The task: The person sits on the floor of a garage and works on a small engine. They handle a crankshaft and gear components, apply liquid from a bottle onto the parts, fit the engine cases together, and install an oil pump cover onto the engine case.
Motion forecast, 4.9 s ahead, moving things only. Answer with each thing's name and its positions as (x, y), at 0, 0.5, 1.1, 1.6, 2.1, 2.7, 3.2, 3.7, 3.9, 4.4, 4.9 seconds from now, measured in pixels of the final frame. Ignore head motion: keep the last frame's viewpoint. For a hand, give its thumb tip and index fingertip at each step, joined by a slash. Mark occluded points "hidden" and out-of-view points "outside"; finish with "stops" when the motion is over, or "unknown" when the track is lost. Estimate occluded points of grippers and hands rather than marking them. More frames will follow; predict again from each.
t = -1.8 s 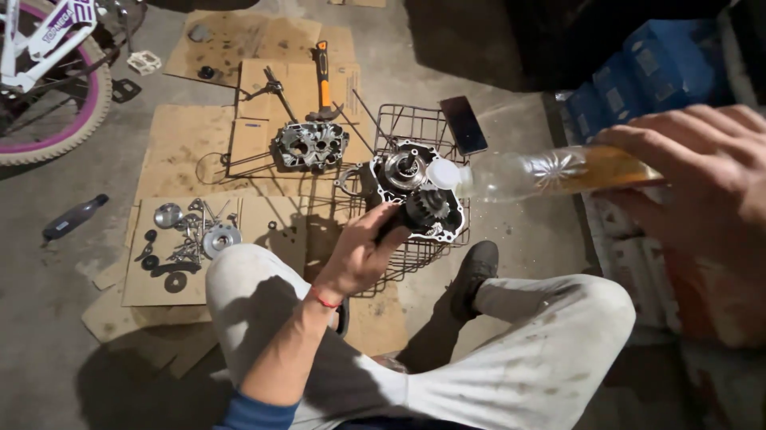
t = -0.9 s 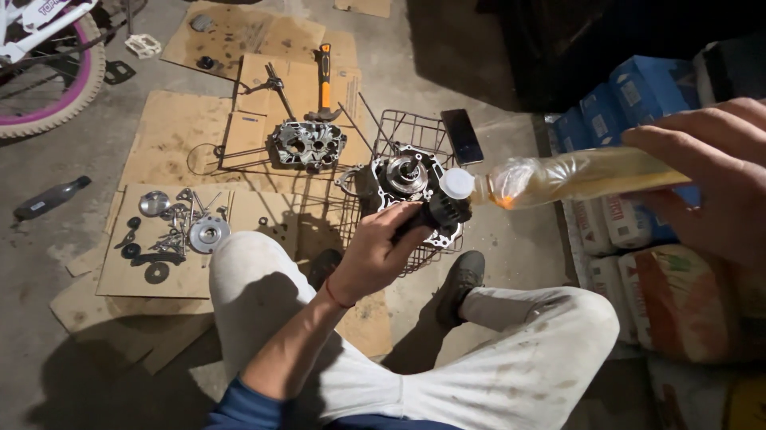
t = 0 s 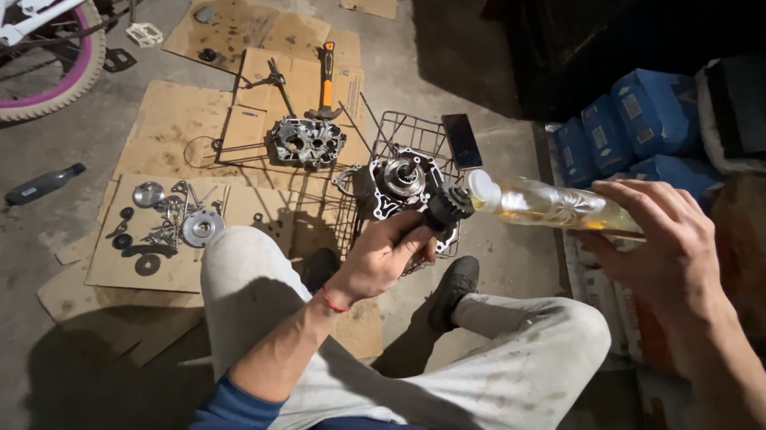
clear plastic bottle of yellow oil: (560, 207) (580, 193) (588, 176) (597, 170) (596, 167) (558, 180) (475, 195) (531, 182) (534, 180) (507, 187) (523, 191)
steel shaft with gear: (436, 216) (435, 243) (432, 250) (428, 248) (432, 245) (427, 244) (406, 233) (389, 190) (374, 179) (364, 192) (367, 184)
left hand: (428, 234)/(434, 235) (443, 235)/(454, 257) (446, 227)/(452, 241) (433, 212)/(462, 240) (428, 212)/(455, 243) (443, 215)/(417, 259) (411, 203)/(418, 237) (389, 193)/(393, 207) (377, 190)/(369, 189) (366, 196)/(367, 181) (368, 193)/(368, 175)
right hand: (582, 236)/(597, 187) (633, 211)/(635, 163) (640, 189)/(638, 140) (638, 182)/(641, 135) (637, 185)/(646, 131) (582, 205)/(590, 152) (458, 226)/(476, 186) (509, 211)/(518, 182) (516, 205)/(524, 182) (485, 206)/(503, 179) (506, 196)/(521, 179)

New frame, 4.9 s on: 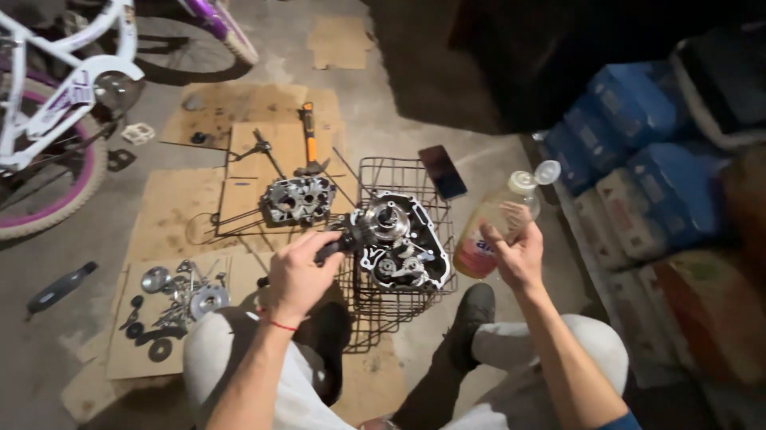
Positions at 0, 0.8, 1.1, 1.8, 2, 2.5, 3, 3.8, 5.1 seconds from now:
clear plastic bottle of yellow oil: (496, 225) (420, 139) (414, 139) (417, 143) (410, 149) (405, 151) (405, 163) stops
steel shaft with gear: (337, 245) (337, 255) (335, 252) (338, 255) (339, 256) (337, 254) (355, 254) (459, 269) (452, 257)
left hand: (339, 253)/(337, 235) (338, 262)/(334, 251) (337, 259)/(331, 249) (337, 261)/(335, 252) (338, 262)/(336, 251) (337, 260)/(335, 250) (363, 259)/(355, 254) (438, 263)/(452, 254) (369, 388)/(372, 382)
right hand: (487, 228)/(499, 208) (422, 137)/(439, 121) (413, 136)/(431, 122) (419, 137)/(436, 127) (410, 150)/(425, 134) (404, 159)/(426, 140) (454, 197)/(472, 190) (496, 289)/(484, 286) (472, 242)/(471, 243)

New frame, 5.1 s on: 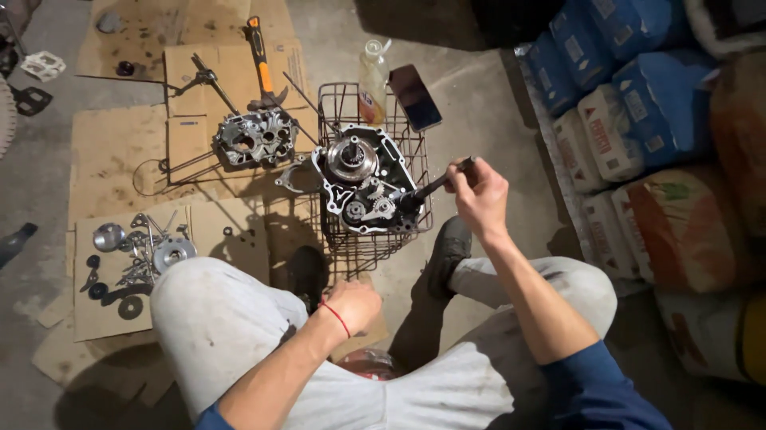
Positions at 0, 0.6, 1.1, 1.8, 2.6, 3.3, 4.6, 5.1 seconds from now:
steel shaft with gear: (433, 186) (422, 196) (422, 198) (419, 199) (426, 200) (425, 202) (430, 199) (421, 201)
left hand: (359, 319)/(362, 313) (362, 320)/(363, 311) (363, 323)/(364, 311) (369, 323)/(365, 305) (370, 322)/(367, 299) (369, 320)/(368, 297) (368, 314)/(363, 288) (368, 315)/(362, 286)
right hand: (454, 168)/(453, 169) (428, 187)/(430, 178) (424, 194)/(425, 184) (420, 195)/(421, 180) (424, 191)/(431, 179) (425, 198)/(431, 185) (440, 187)/(443, 180) (430, 195)/(434, 178)

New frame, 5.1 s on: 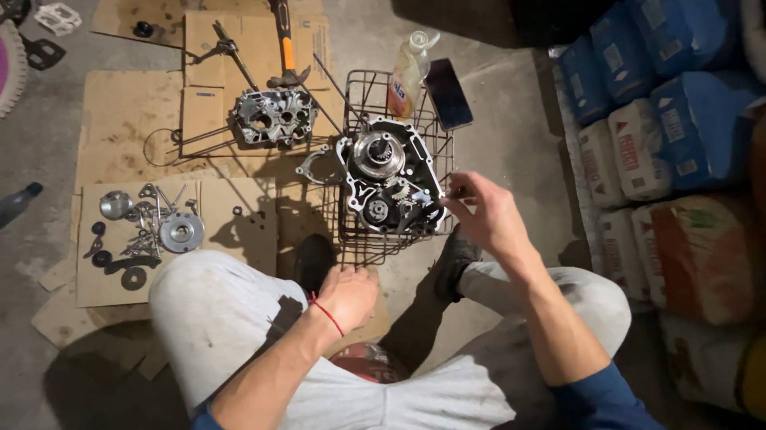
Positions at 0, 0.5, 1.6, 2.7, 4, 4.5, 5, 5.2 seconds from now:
steel shaft with gear: (438, 203) (437, 204) (437, 203) (436, 204) (431, 207) (428, 208) stops
left hand: (369, 311)/(366, 281) (367, 309)/(363, 288) (367, 309)/(361, 283) (367, 307)/(359, 284) (383, 214)/(387, 207) (386, 226)/(398, 208) stops
right hand: (448, 197)/(455, 181) (450, 196)/(454, 184) (441, 194)/(462, 192) (451, 202)/(457, 198) (446, 198)/(455, 196) (451, 209)/(456, 205) stops

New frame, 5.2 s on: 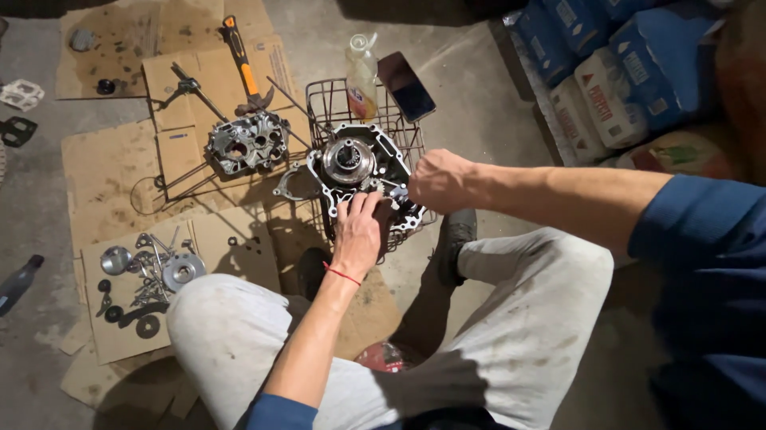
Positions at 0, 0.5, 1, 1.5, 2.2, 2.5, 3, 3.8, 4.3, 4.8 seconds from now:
steel shaft with gear: (410, 201) (410, 199) (414, 199) (416, 199) (414, 202) (414, 203) (433, 188) stops
left hand: (375, 218)/(381, 202) (376, 217)/(384, 208) (375, 214)/(384, 203) (374, 214)/(377, 213) (368, 217)/(380, 210) (366, 217)/(385, 205) (371, 223)/(374, 201) (375, 222)/(361, 201) stops
right hand: (432, 191)/(438, 191) (433, 192)/(436, 191) (439, 196)/(441, 194) (437, 193)/(436, 190) (435, 196)/(438, 198) (432, 204)/(437, 197) (449, 137)/(453, 137) (418, 266)/(410, 225) (404, 263)/(384, 220) (399, 266)/(385, 219)

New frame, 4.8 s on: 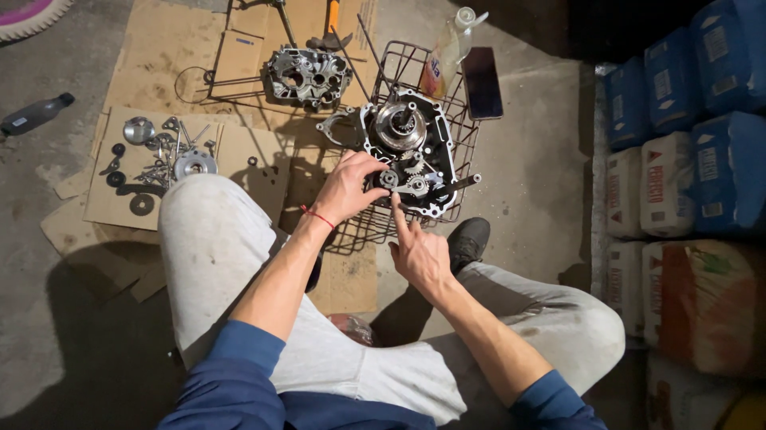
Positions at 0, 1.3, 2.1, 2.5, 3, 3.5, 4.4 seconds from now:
left hand: (384, 194)/(384, 169) (403, 196)/(409, 184) (398, 196)/(407, 182) (389, 212)/(399, 191) (333, 290)/(335, 275) (297, 305)/(290, 295) (115, 235)/(58, 200)
right hand: (391, 245)/(398, 195) (417, 202)/(426, 189) (406, 203)/(414, 206) (385, 228)/(389, 222) (357, 284)/(361, 261) (335, 298)/(330, 269) (513, 237)/(543, 217)

